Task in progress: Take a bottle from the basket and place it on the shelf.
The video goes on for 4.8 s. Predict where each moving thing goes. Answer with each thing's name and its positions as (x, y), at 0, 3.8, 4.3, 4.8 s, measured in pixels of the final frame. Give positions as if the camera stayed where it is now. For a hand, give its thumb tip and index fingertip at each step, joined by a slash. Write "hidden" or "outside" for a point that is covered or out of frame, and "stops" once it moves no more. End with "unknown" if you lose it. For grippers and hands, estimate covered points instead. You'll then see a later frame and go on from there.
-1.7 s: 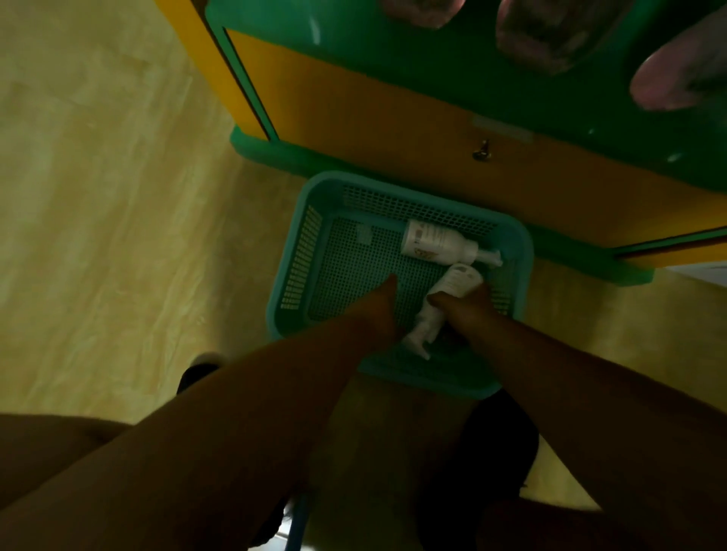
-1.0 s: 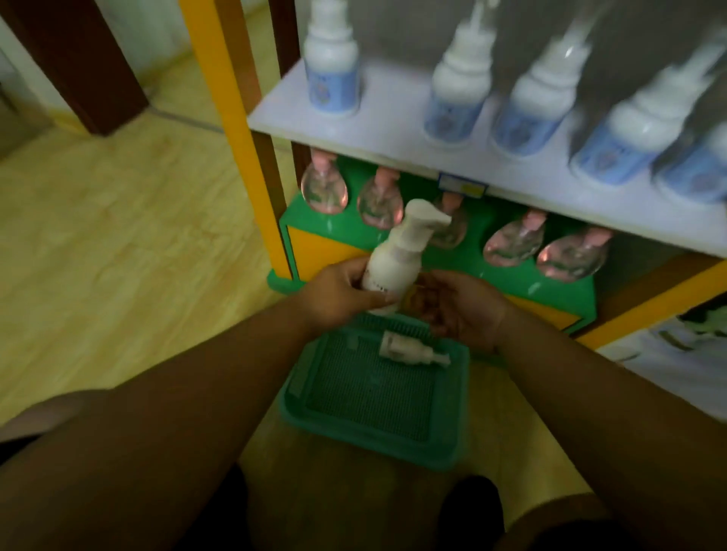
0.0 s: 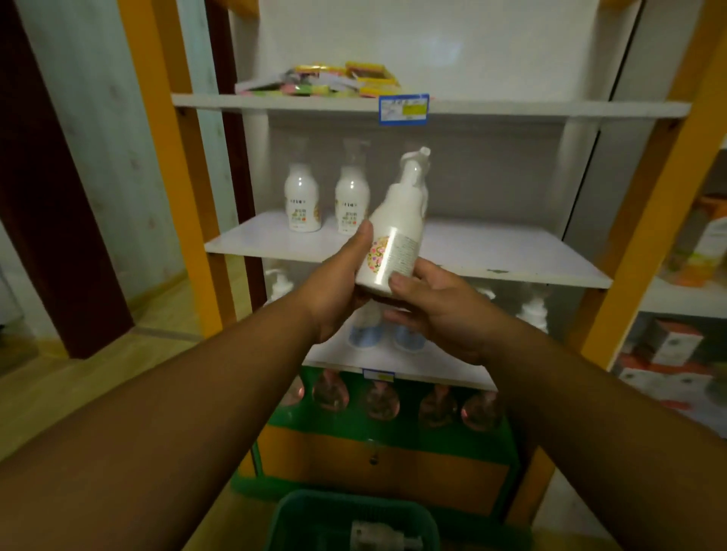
white pump bottle: (395, 233) (462, 204) stops

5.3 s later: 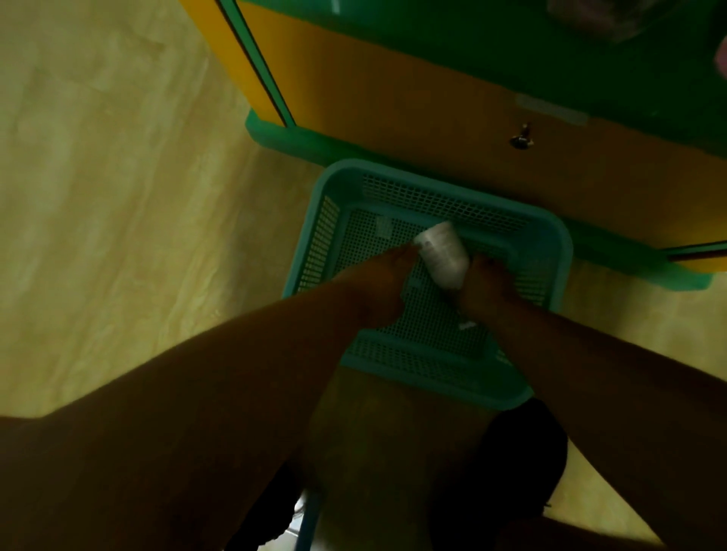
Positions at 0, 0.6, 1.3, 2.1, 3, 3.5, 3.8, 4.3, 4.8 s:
white pump bottle: (446, 259) (451, 215) hidden hidden hidden hidden hidden hidden hidden
left hand: (397, 298)/(417, 237) (386, 247)/(400, 150) unknown
right hand: (448, 303)/(470, 272) (483, 261)/(483, 202) unknown

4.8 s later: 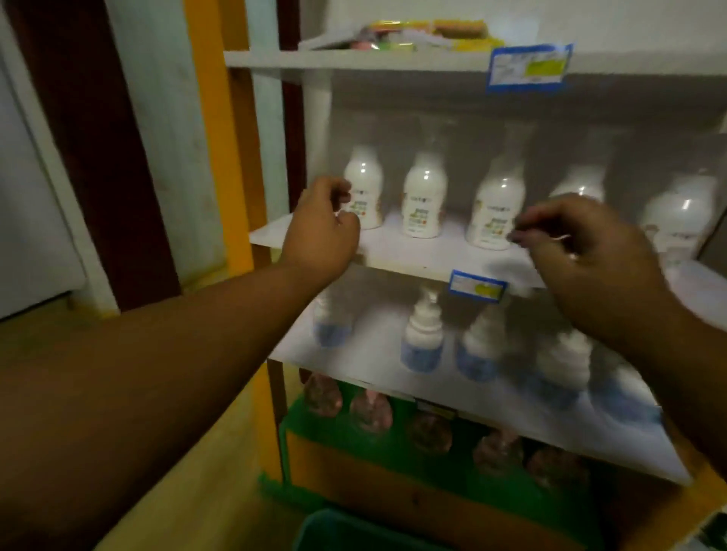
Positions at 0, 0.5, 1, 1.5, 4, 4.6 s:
white pump bottle: (363, 185) (361, 185) (351, 181) stops
white pump bottle: (424, 193) (424, 193) (424, 193) (424, 193) (401, 187) (401, 189)
left hand: (350, 213)/(349, 185) (344, 210)/(341, 200) (338, 213)/(344, 206) (335, 214)/(335, 205) (386, 215)/(391, 217) (462, 227)/(470, 207)
right hand: (527, 231)/(517, 217) (367, 214)/(370, 215) (362, 217)/(351, 210) (361, 210)/(348, 211) (414, 227)/(401, 212) (508, 219)/(520, 206)

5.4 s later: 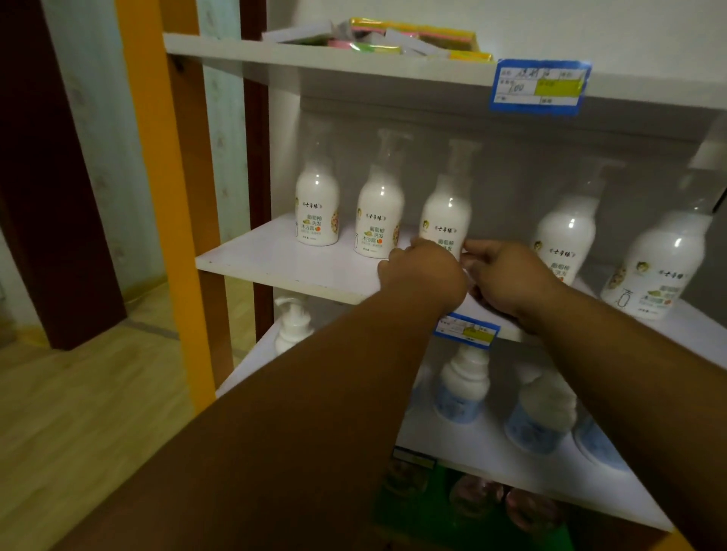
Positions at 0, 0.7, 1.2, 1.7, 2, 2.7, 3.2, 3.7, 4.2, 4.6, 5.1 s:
white pump bottle: (567, 236) (567, 236) (567, 236) (567, 236) (566, 239) (539, 236) (530, 232) (529, 232) (551, 231) stops
white pump bottle: (659, 262) (659, 262) (659, 262) (659, 262) (659, 262) (659, 262) (659, 262) (659, 262) (659, 262) (650, 259) (636, 253)
left hand: (450, 270)/(418, 249) (444, 270)/(423, 254) (442, 277)/(419, 252) (481, 251)/(487, 229) (539, 275)/(523, 238) (524, 281)/(523, 272) (527, 283)/(498, 254) (537, 289)/(496, 250) (563, 263)/(570, 242) (622, 313)/(611, 270) (624, 313)/(640, 292)
right hand: (468, 255)/(448, 246) (471, 261)/(454, 256) (472, 267)/(454, 257) (562, 264)/(570, 263) (567, 268)/(588, 263) (555, 270)/(536, 257) (547, 285)/(533, 250) (534, 287)/(544, 239) (683, 269)/(700, 252) (642, 290)/(677, 266) (649, 291)/(654, 267)

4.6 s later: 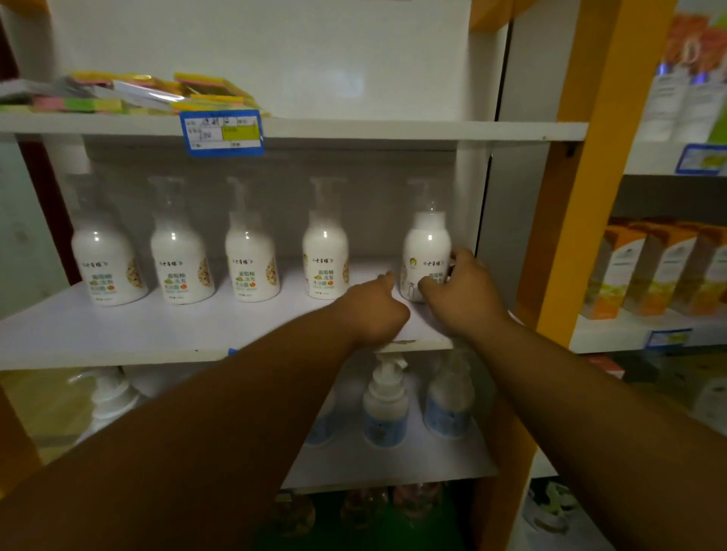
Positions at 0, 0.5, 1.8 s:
white pump bottle: (427, 252) (411, 251) (397, 251)
left hand: (398, 306)/(394, 270) (399, 305)/(415, 284) (401, 301)/(376, 280)
right hand: (419, 281)/(443, 254) (423, 281)/(428, 259) (397, 303)/(406, 248)

